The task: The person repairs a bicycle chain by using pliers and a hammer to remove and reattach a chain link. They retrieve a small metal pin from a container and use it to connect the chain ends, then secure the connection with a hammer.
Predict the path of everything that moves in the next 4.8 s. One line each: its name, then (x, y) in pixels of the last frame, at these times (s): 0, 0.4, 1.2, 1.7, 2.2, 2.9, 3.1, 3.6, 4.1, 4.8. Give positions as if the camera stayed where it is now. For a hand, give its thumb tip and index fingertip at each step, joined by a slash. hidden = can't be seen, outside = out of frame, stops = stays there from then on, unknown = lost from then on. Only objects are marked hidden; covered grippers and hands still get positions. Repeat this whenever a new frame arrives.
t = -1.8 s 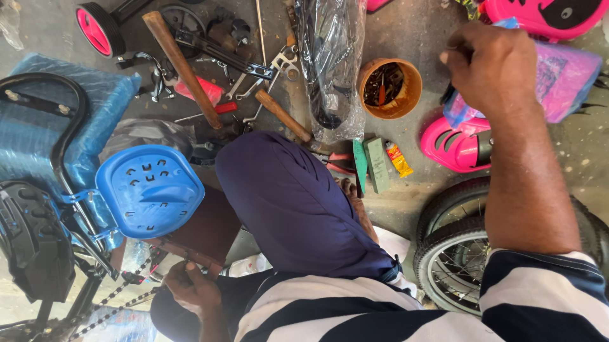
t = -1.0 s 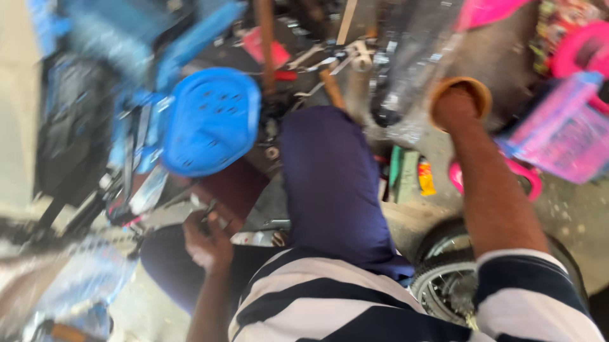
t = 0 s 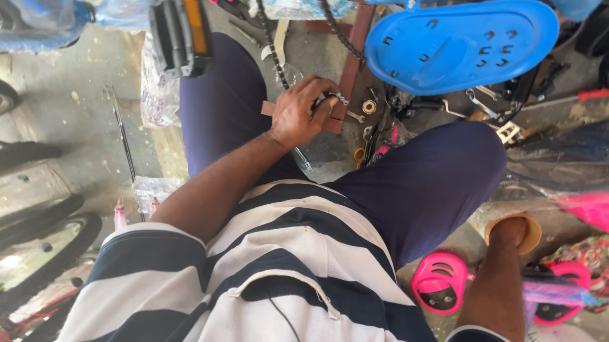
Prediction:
bicycle chain: (273, 52) (275, 51) (273, 23) (276, 1) outside (290, 21) (289, 25) (292, 30) (298, 37) (304, 69)
short wooden-handled hammer: (467, 130) (467, 130) (467, 130) (467, 130) (472, 122) (428, 148) (397, 146) (384, 118) (384, 115) (384, 138)
left hand: (334, 100)/(334, 89) (334, 102)/(336, 90) (333, 95)/(337, 83) (335, 95)/(342, 83) (343, 96)/(350, 85) (341, 105)/(349, 94) (339, 112)/(348, 102) (340, 112)/(348, 101) (341, 116)/(344, 103) (342, 115)/(343, 103)
right hand: (489, 226)/(493, 222) (499, 231)/(503, 226) (333, 129)/(337, 115) (431, 118)/(441, 111) (435, 142)/(439, 141) (412, 154)/(427, 143) (380, 151)/(394, 143) (354, 117)/(383, 107) (360, 116)/(383, 107) (361, 140)/(372, 129)

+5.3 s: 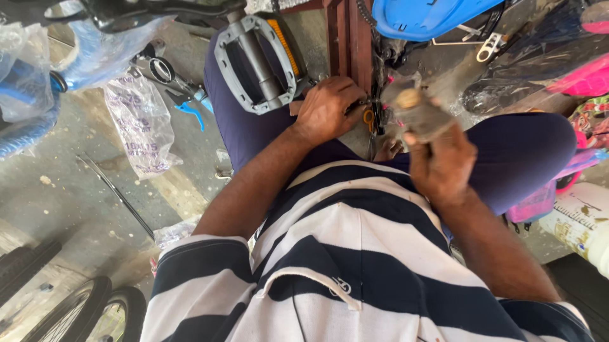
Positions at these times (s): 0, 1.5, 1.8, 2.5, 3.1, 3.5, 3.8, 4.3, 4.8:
bicycle chain: (309, 76) (279, 5) (291, 15) (297, 13) (337, 11) (334, 8) outside (317, 17) (304, 13)
short wooden-handled hammer: (421, 122) (477, 93) (473, 90) stops
thin metal punch rod: hidden hidden hidden (348, 188) (348, 188) (348, 188) (348, 188) (348, 188) (333, 179)
long wooden-handled hammer: hidden hidden hidden outside outside (439, 40) hidden hidden hidden
left hand: (362, 110)/(361, 97) (362, 109)/(366, 97) (363, 109)/(368, 95) (363, 104)/(370, 92) (373, 112)/(382, 102) (371, 115)/(380, 113) (372, 108)/(379, 98) (377, 111)/(384, 100) (376, 103)/(381, 91)
right hand: (409, 129)/(418, 111) (427, 74)/(435, 68) (418, 86)/(417, 80) (457, 46)/(465, 36) (432, 25)/(436, 33) (437, 34)/(447, 43) unknown

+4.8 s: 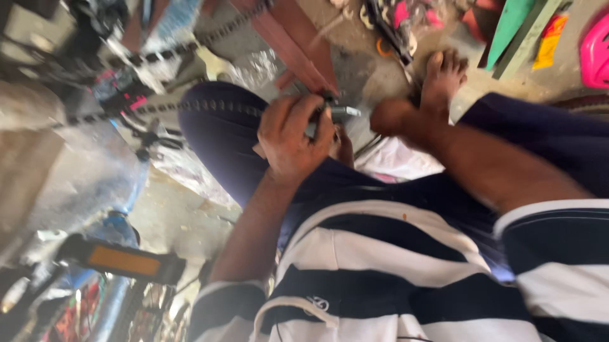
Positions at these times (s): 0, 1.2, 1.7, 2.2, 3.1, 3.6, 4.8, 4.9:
bicycle chain: (181, 107) (189, 98) (191, 100) (193, 102) (196, 94) (190, 92) hidden hidden
thin metal punch rod: (369, 145) (277, 177) (292, 167) (289, 168) (244, 291) (240, 293) (257, 260) (284, 212)
left hand: (325, 112)/(319, 103) (313, 119)/(304, 113) (321, 118)/(310, 106) (316, 117)/(309, 106) (318, 115)/(310, 108) (319, 115)/(310, 108) (338, 85)/(326, 68) (341, 89)/(328, 70)
right hand: (381, 129)/(382, 127) (332, 118)/(321, 101) (331, 108)/(321, 95) (332, 109)/(321, 89) (322, 158)/(328, 144) (317, 158)/(326, 149) (325, 149)/(317, 123) (348, 128)/(335, 76)

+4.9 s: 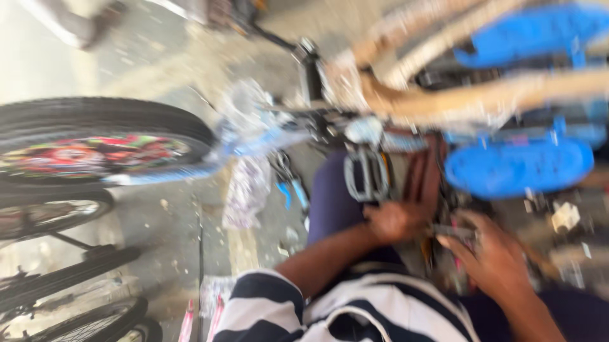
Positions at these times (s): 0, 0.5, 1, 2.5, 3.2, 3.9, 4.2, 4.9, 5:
short wooden-handled hammer: (535, 256) hidden hidden (578, 278) (507, 247) (530, 222) (502, 242) stops
thin metal punch rod: (449, 231) hidden hidden (442, 224) (440, 217) (445, 210) (451, 215) (507, 198) (478, 191)
left hand: (422, 233)/(426, 219) (409, 216)/(411, 209) (413, 215)/(413, 210) (422, 221)/(421, 214) (425, 217)/(420, 211) (423, 216)/(418, 209) (424, 218)/(419, 210) (426, 218)/(426, 206) (424, 219)/(428, 207)
right hand: (450, 243)/(465, 219) (451, 174)/(461, 159) (493, 199)/(501, 185) (509, 255)/(512, 241) (506, 259)/(514, 245) (516, 236)/(521, 222) (479, 229)/(475, 221) (469, 202)/(464, 197) (458, 201)/(455, 198)

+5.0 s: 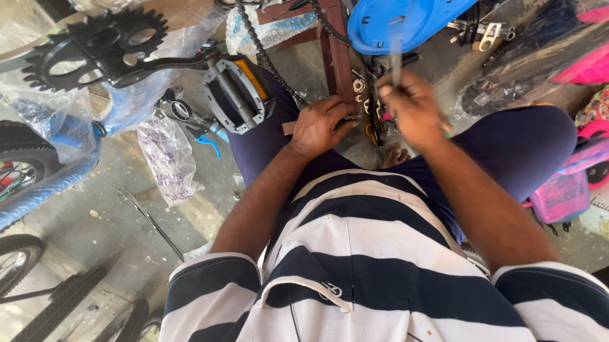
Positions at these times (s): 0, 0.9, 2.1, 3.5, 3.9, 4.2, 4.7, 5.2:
bicycle chain: (265, 57) (262, 52) (261, 65) (258, 73) (254, 68) (253, 67) (243, 58) (247, 60)
red-handled pliers: hidden hidden hidden (381, 119) (384, 122) (380, 123) (401, 113) (402, 92)
thin metal punch rod: (396, 66) (390, 76) (413, 74) stops
left hand: (355, 124)/(354, 110) (364, 120)/(362, 96) (340, 106)/(339, 97) (361, 97)/(350, 83) (361, 105)/(352, 94) (351, 106)/(350, 97) (337, 100)/(332, 91) (347, 112)/(331, 91)
right hand: (380, 89)/(376, 86) (377, 102)/(374, 108) (416, 123)/(420, 121) (372, 147)/(375, 125) (377, 153)/(382, 134) (375, 161)/(376, 155) (392, 132)/(396, 136) (371, 109)/(369, 96)

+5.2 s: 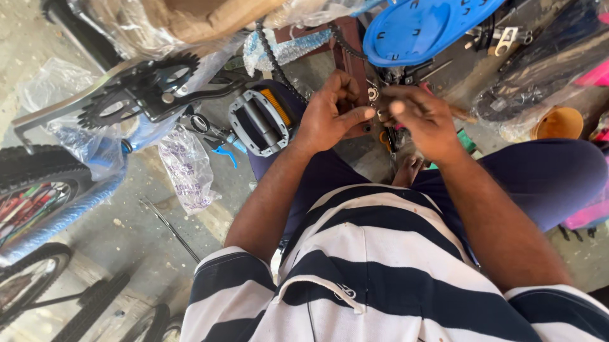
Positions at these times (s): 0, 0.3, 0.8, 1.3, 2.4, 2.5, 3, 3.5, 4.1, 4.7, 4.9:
bicycle chain: (274, 65) (272, 58) (276, 60) (269, 65) (275, 80) (274, 77) (275, 80) (284, 80) (281, 72) (281, 68) (282, 61)
short wooden-handled hammer: (457, 111) (457, 111) (457, 111) (457, 111) (457, 111) (457, 111) (457, 111) (450, 106) (509, 91) (401, 146) (393, 139)
red-handled pliers: (423, 87) (423, 87) (423, 87) (423, 87) (423, 87) (423, 87) (423, 87) (423, 87) (455, 66) (423, 64) (423, 64)
left hand: (371, 112)/(355, 92) (365, 107)/(356, 90) (361, 104)/(363, 87) (359, 129)/(363, 117) (359, 125)/(358, 119) (359, 125)/(357, 120) (361, 126)/(360, 121) (366, 125)/(366, 118) (364, 123)/(363, 117) stops
right hand: (394, 109)/(390, 96) (391, 107)/(386, 102) (364, 128)/(366, 118) (377, 133)/(381, 127) (369, 134)/(373, 125) (371, 136)/(374, 123) (372, 142)/(370, 138) (435, 119)/(442, 106) (489, 96)/(500, 94) (418, 154)/(409, 137) (413, 155)/(402, 136)

